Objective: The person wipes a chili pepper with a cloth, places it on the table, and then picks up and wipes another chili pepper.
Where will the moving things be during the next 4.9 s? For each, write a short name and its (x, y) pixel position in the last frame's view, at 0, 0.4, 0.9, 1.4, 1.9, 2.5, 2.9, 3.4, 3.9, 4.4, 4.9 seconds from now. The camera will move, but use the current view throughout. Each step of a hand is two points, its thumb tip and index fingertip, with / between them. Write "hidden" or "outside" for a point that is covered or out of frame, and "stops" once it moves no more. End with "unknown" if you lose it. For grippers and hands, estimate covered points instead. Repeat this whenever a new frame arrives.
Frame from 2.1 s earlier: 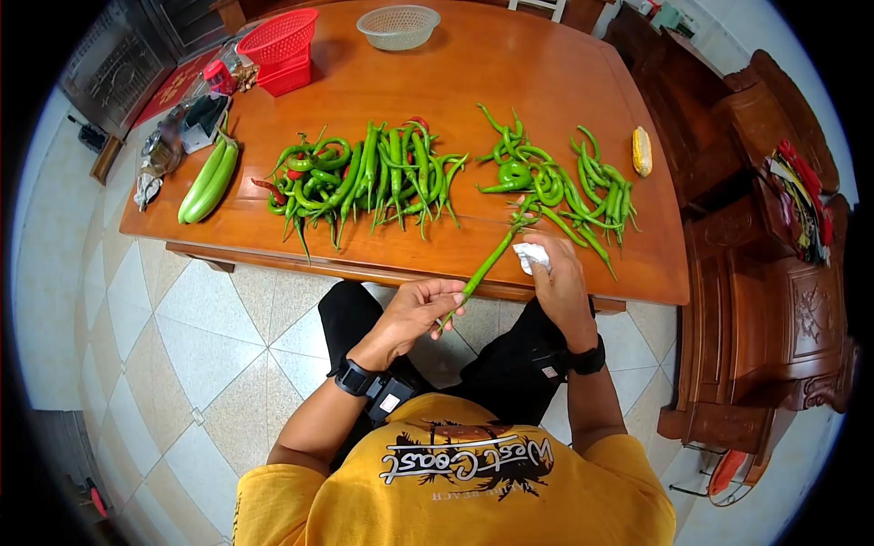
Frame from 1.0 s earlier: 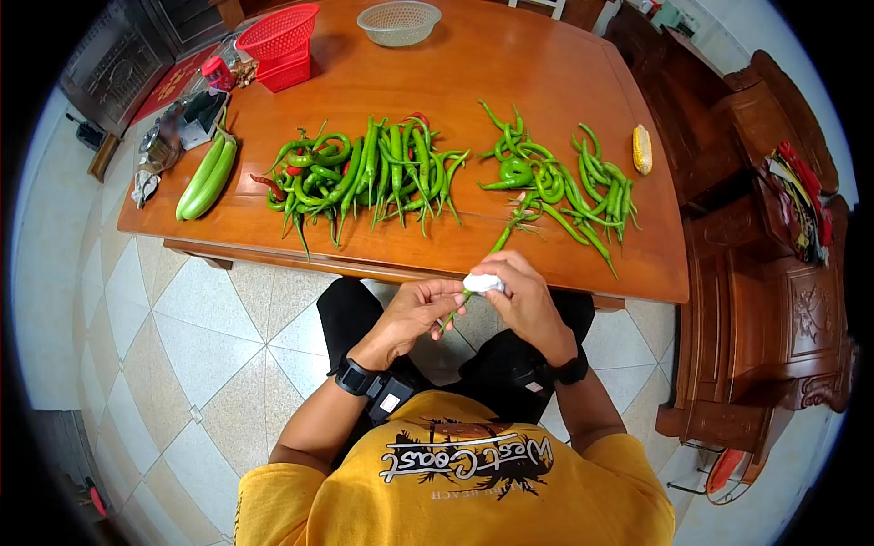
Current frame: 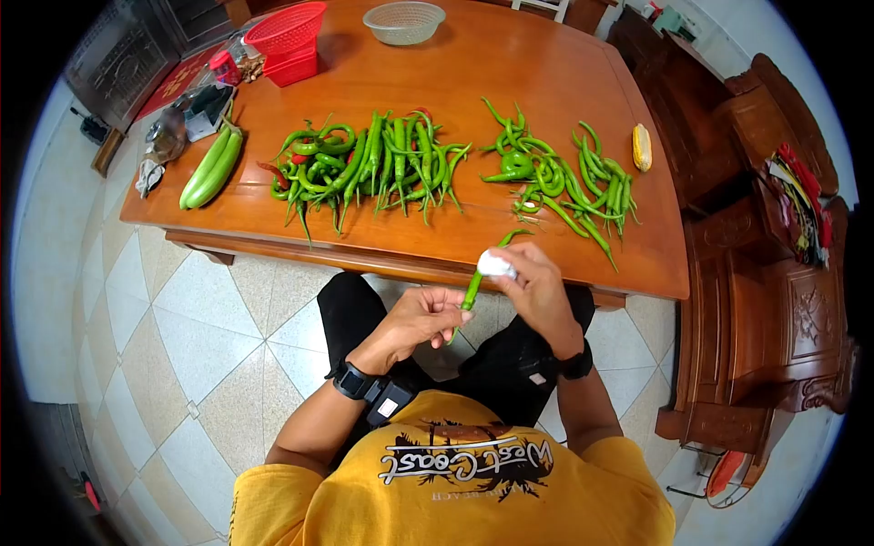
crumpled white cloth: (496, 266) (500, 255) (504, 281) (489, 263) (484, 269) (491, 266) (476, 287) (511, 257) (515, 253) (509, 258) (482, 283)
right hand: (497, 278)/(492, 249) (501, 266)/(502, 247) (492, 288)/(500, 274) (484, 271)/(483, 243) (479, 276)/(485, 258) (485, 275)/(488, 256) (470, 300)/(476, 277) (500, 268)/(510, 250) (504, 264)/(513, 244) (500, 266)/(508, 246) (481, 295)/(479, 270)

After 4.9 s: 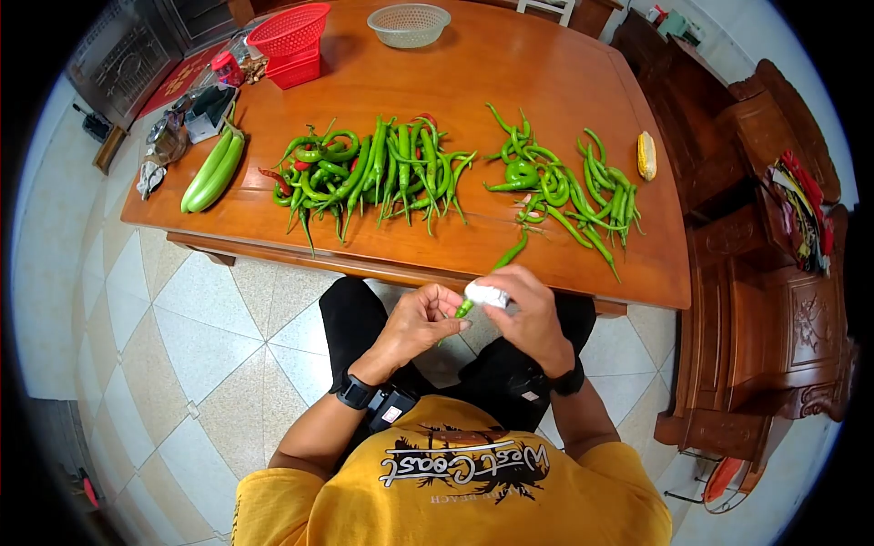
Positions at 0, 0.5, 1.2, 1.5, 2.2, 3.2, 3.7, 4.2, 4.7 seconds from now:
long green chili pepper: (494, 270) (509, 283) (507, 285) (505, 283) (492, 286) (488, 288) (499, 279) (489, 255) (485, 248)
crumpled white cloth: (486, 295) (489, 304) (495, 302) (477, 314) (480, 319) (501, 287) (491, 314) (528, 261) (518, 228)
left hand: (468, 325)/(463, 308) (470, 322)/(463, 310) (468, 317)/(468, 312) (466, 316)/(467, 318) (466, 319)/(474, 332) (465, 322)/(463, 331) (472, 324)/(471, 329) (473, 304)/(480, 315) (465, 294)/(471, 311)
right hand: (484, 306)/(483, 283) (486, 313)/(485, 291) (491, 311)/(491, 289) (473, 329)/(475, 303) (476, 332)/(474, 315) (491, 296)/(495, 278) (485, 326)/(487, 306) (522, 272)/(526, 252) (510, 236)/(514, 219)

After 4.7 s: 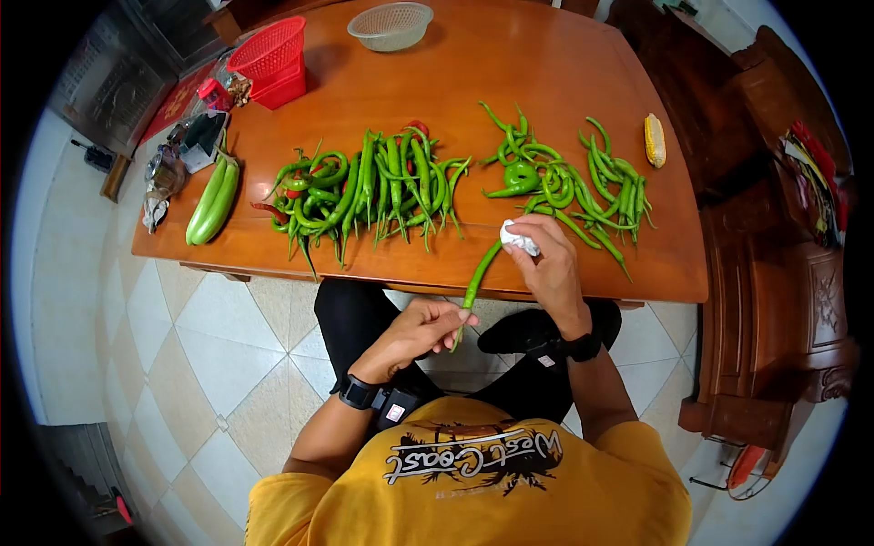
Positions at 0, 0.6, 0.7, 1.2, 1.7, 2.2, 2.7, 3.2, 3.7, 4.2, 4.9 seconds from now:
crumpled white cloth: (518, 239) (519, 242) (524, 238) (497, 252) (463, 289) (465, 299) (463, 308) (485, 286) (509, 264) (513, 246) (511, 260)
left hand: (467, 311)/(476, 327) (457, 309)/(468, 326) (455, 308)/(467, 327) (452, 308)/(463, 325) (451, 304)/(461, 320) (453, 306)/(466, 316) (460, 314)/(465, 321) (460, 320)/(456, 314) stops
right hand: (510, 247)/(513, 229) (512, 249)/(514, 232) (516, 247)/(519, 230) (490, 261)/(491, 242) (463, 301)/(458, 281) (461, 313)/(456, 294) (462, 327)/(454, 305) (482, 299)/(479, 279) (502, 275)/(503, 258) (506, 254)/(508, 236) (503, 271)/(502, 255)

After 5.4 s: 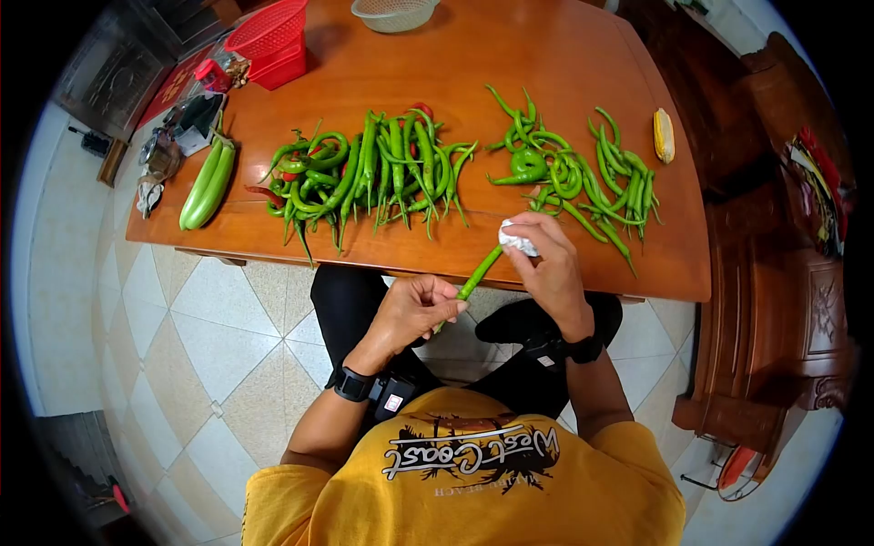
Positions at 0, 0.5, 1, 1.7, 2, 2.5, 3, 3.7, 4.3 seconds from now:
long green chili pepper: (492, 257) (491, 259) (487, 249) (494, 245) (483, 247) (474, 243) (472, 252) (467, 250) (474, 261)
crumpled white cloth: (518, 239) (499, 263) (482, 279) (484, 274) (504, 249) (508, 230) (487, 251) (468, 282) (482, 263)
left hand: (463, 305)/(458, 301) (467, 307)/(463, 307) (458, 298)/(463, 312) (459, 296)/(460, 294) (455, 294)/(461, 300) (451, 297)/(459, 307) (449, 298)/(461, 308) (453, 299)/(456, 317) (466, 315)/(471, 322)
right hand: (511, 248)/(512, 229) (492, 274)/(492, 258) (478, 293)/(473, 274) (479, 287)/(477, 268) (495, 260)/(496, 243) (500, 239)/(501, 223) (481, 262)/(480, 244) (465, 297)/(460, 278) (477, 274)/(474, 257)

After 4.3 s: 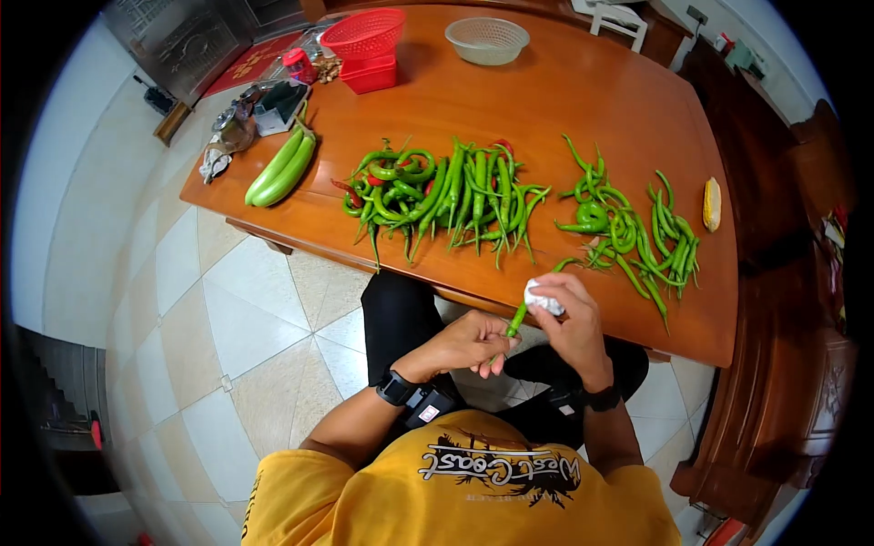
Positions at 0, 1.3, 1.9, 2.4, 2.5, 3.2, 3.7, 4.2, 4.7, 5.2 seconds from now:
long green chili pepper: (533, 295) (537, 288) (539, 286) (534, 294) (534, 290) (545, 291) (551, 297) (546, 300) (551, 295) (556, 292)
crumpled white cloth: (542, 298) (522, 314) (560, 277) (532, 303) (525, 310) (531, 308) (571, 278) (521, 330) (567, 283) (527, 317)
left hand: (517, 343)/(518, 350) (515, 338)/(498, 359) (510, 334)/(510, 349) (512, 336)/(498, 358) (512, 336)/(498, 358) (503, 330)/(512, 320) (502, 335)/(505, 333) (506, 337)/(510, 342) (506, 331)/(507, 343) (506, 325)/(505, 341)
right hand: (535, 307)/(536, 291) (515, 328)/(513, 311) (553, 279)/(556, 265) (526, 312)/(526, 295) (519, 321)/(518, 304) (525, 323)/(524, 305) (563, 285)/(567, 269) (517, 342)/(515, 326) (559, 289)/(560, 274) (521, 330)/(521, 313)

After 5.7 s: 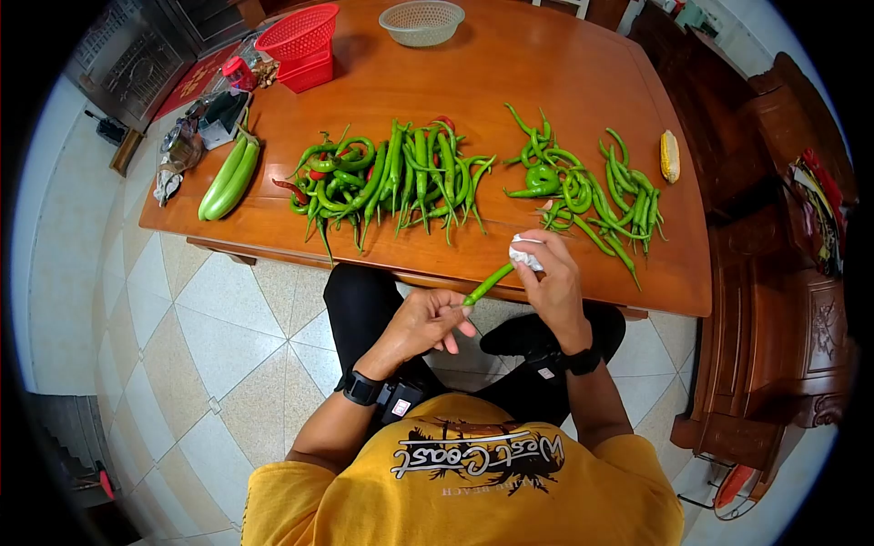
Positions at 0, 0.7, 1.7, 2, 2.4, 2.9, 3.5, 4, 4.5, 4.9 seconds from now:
long green chili pepper: (509, 268) (504, 270) (497, 266) (500, 265) (499, 271) (500, 266) (491, 266) (492, 262) (493, 261) (483, 249)
crumpled white cloth: (526, 253) (515, 267) (518, 264) (495, 285) (511, 260) (525, 249) (509, 255) (499, 273) (495, 277) (552, 238)
left hand: (471, 308)/(471, 312) (474, 310)/(475, 313) (469, 306)/(475, 319) (464, 300)/(473, 315) (466, 306)/(465, 304) (462, 304)/(465, 311) (456, 300)/(466, 315) (457, 302)/(466, 317) (459, 302)/(467, 318) (446, 289)/(460, 299)
right hand: (519, 264)/(518, 246) (509, 277)/(508, 261) (510, 276)/(509, 259) (490, 299)/(485, 282) (505, 269)/(503, 255) (519, 260)/(520, 242) (504, 268)/(503, 251) (493, 288)/(489, 270) (495, 290)/(489, 273) (546, 249)/(548, 230)

